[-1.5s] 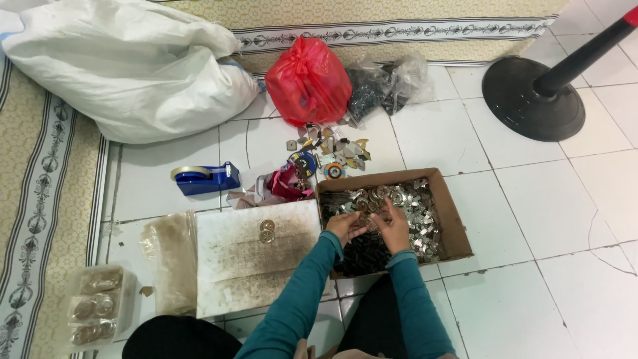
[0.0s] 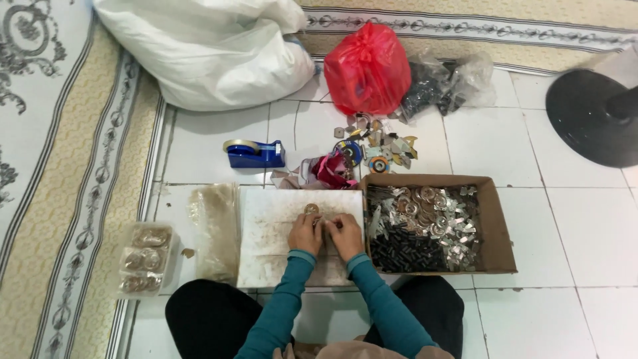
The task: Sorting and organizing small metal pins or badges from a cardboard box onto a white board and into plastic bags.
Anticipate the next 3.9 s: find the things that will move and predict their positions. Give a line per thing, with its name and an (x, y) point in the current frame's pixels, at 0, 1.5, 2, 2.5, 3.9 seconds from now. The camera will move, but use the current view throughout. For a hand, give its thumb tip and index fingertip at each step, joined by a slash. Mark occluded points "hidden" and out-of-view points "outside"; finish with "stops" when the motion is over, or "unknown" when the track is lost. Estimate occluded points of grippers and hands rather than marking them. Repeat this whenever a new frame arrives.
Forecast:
round metal ring badge: (328, 223) (351, 194) (314, 205) (312, 228) (312, 228)
round metal ring badge: hidden hidden hidden (430, 198) (396, 222)
left hand: (319, 222)/(318, 217) (343, 196)/(342, 191) (308, 206)/(305, 196) (399, 194)/(406, 189) (390, 222)/(387, 219)
right hand: (326, 221)/(333, 222) (349, 198)/(353, 190) (315, 203)/(317, 198) (429, 197)/(431, 194) (403, 220)/(403, 220)

